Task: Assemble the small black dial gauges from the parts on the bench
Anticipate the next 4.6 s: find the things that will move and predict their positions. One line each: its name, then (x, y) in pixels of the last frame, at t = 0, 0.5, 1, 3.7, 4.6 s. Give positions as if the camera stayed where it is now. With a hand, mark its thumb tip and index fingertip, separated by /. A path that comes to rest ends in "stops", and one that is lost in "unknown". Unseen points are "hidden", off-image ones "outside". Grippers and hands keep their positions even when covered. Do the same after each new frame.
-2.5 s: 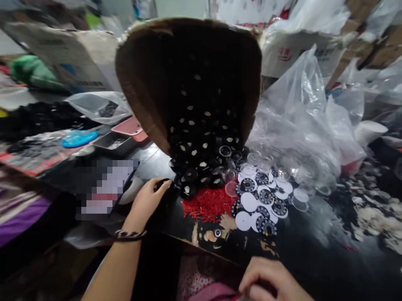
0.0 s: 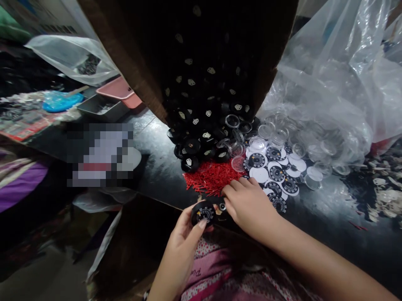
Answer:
black round gauge casing: (203, 213) (214, 202) (230, 202) (254, 217) hidden
black printed dial face: (204, 215) (215, 202) (231, 203) hidden hidden
small red gauge needle: hidden (235, 203) (239, 212) hidden hidden
left hand: (204, 214)/(203, 203) (216, 204)/(219, 196) (230, 206)/(225, 191) (260, 222)/(259, 196) (128, 236)/(129, 219)
right hand: (226, 197)/(225, 197) (237, 206)/(235, 205) (249, 210)/(248, 216) (260, 199)/(252, 200) (252, 210)/(244, 209)

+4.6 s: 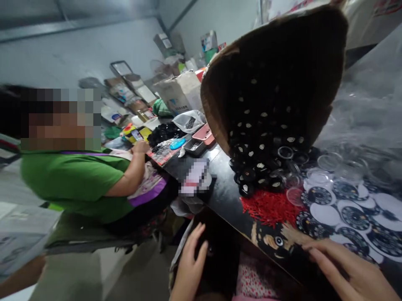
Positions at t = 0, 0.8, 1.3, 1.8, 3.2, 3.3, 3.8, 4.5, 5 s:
black round gauge casing: hidden hidden (237, 176) (226, 172) (309, 238) (307, 239) (276, 244) (269, 219) (283, 228)
black printed dial face: hidden hidden hidden (366, 216) (312, 245) (309, 245) (277, 248) (269, 220) (282, 229)
small red gauge needle: hidden hidden hidden hidden hidden hidden hidden (290, 226) (301, 236)
left hand: (207, 239)/(206, 226) (206, 173)/(195, 162) (240, 175)/(237, 173) (229, 175)/(224, 173) (303, 240)/(301, 224) (304, 242)/(302, 226) (281, 250)/(280, 235) (272, 221)/(274, 210) (282, 227)/(282, 215)
right hand: (316, 250)/(307, 248) (319, 246)/(312, 255) (317, 244)/(312, 254) (362, 224)/(358, 215) (320, 237)/(323, 238) (321, 238)/(324, 240) (303, 247)/(291, 237) (298, 230)/(298, 235) (309, 238)/(307, 242)

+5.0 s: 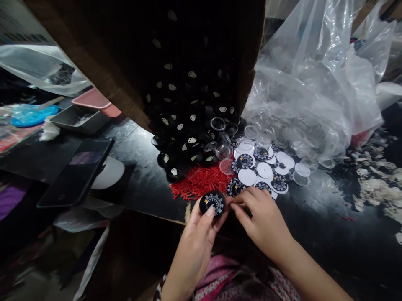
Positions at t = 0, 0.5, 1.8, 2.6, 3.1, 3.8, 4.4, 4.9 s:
black round gauge casing: (212, 204) (227, 202) (229, 218) (235, 207) (247, 212) (252, 223) hidden hidden
black printed dial face: (213, 204) (228, 204) hidden (234, 211) (244, 212) hidden hidden hidden
small red gauge needle: (229, 205) (231, 208) hidden (243, 209) (248, 213) hidden hidden hidden
clear round gauge cover: (302, 170) (302, 170) (302, 170) (302, 170) (302, 168) (253, 227) hidden hidden
left hand: (210, 203)/(212, 191) (231, 208)/(228, 197) (230, 225)/(231, 212) (232, 213)/(229, 200) (237, 208)/(241, 200) (257, 225)/(254, 204) (155, 223)/(150, 207) (192, 195)/(177, 175)
right hand: (235, 204)/(233, 208) (239, 207)/(236, 214) (242, 223)/(245, 236) (252, 208)/(250, 211) (304, 179)/(301, 169) (260, 198)/(260, 218) (228, 219)/(224, 228) (227, 220)/(223, 211)

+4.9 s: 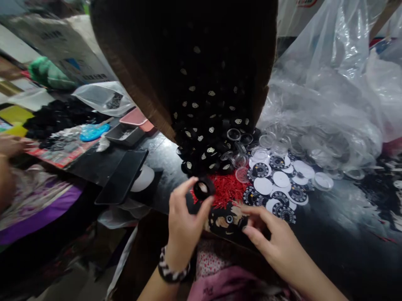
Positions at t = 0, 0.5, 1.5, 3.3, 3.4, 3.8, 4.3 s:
black round gauge casing: (203, 189) (234, 233) (257, 218) (221, 211) (238, 213) (243, 216) (242, 224)
black printed dial face: (281, 211) (285, 211) (264, 220) (223, 212) (239, 215) (246, 218) hidden
left hand: (211, 201)/(198, 181) (239, 231)/(236, 220) (253, 222)/(254, 207) (226, 214)/(219, 197) (235, 215)/(231, 200) (247, 222)/(244, 208) (244, 232)/(245, 218)
right hand: (243, 226)/(240, 217) (280, 222)/(277, 206) (264, 213)/(263, 214) (251, 221)/(252, 228) (249, 221)/(249, 228) (253, 222)/(254, 227) (256, 230)/(255, 239)

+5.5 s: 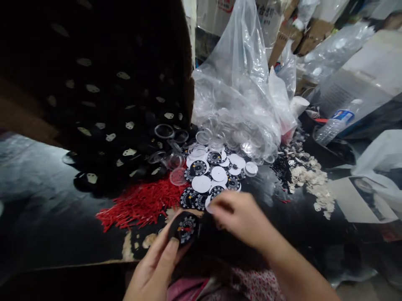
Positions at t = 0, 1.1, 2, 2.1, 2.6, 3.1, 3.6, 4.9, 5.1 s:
black round gauge casing: hidden (190, 234) (185, 240) (174, 247) (190, 251) (242, 245) (242, 273) hidden hidden
clear round gauge cover: (251, 168) (193, 236) hidden hidden hidden hidden hidden hidden hidden
black round gauge casing: hidden hidden hidden hidden hidden hidden hidden (164, 242) (147, 247)
right hand: (216, 199)/(217, 200) (196, 219)/(191, 221) (188, 214)/(195, 234) (171, 229)/(188, 238) (186, 237)/(205, 236) (240, 258)/(259, 253) (235, 281)/(252, 281) (155, 275)/(160, 233) (210, 212)/(209, 194)

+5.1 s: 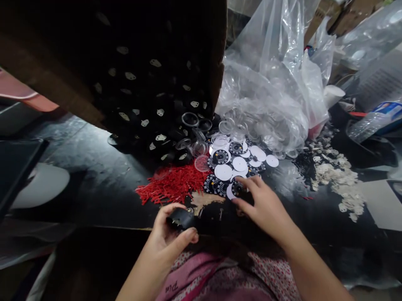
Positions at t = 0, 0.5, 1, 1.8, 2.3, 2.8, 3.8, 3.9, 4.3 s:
black round gauge casing: (181, 220) (194, 206) (211, 206) (166, 220) (185, 210) (154, 200) (165, 208) (164, 206) (191, 206)
black printed dial face: (239, 188) (226, 197) (214, 208) (161, 221) (187, 209) (156, 199) (161, 209) (160, 207) (188, 206)
left hand: (197, 223)/(185, 207) (182, 199)/(196, 193) (207, 209)/(208, 196) (163, 222)/(165, 211) (188, 209)/(189, 197) (155, 200)/(157, 189) (167, 207)/(169, 195) (165, 208)/(167, 195) (191, 206)/(193, 198)
right hand: (232, 198)/(232, 182) (228, 198)/(222, 184) (218, 201)/(219, 202) (191, 194)/(192, 194) (203, 212)/(203, 206) (296, 197)/(295, 196) (199, 192)/(201, 194) (199, 192)/(201, 194) (209, 199)/(209, 203)

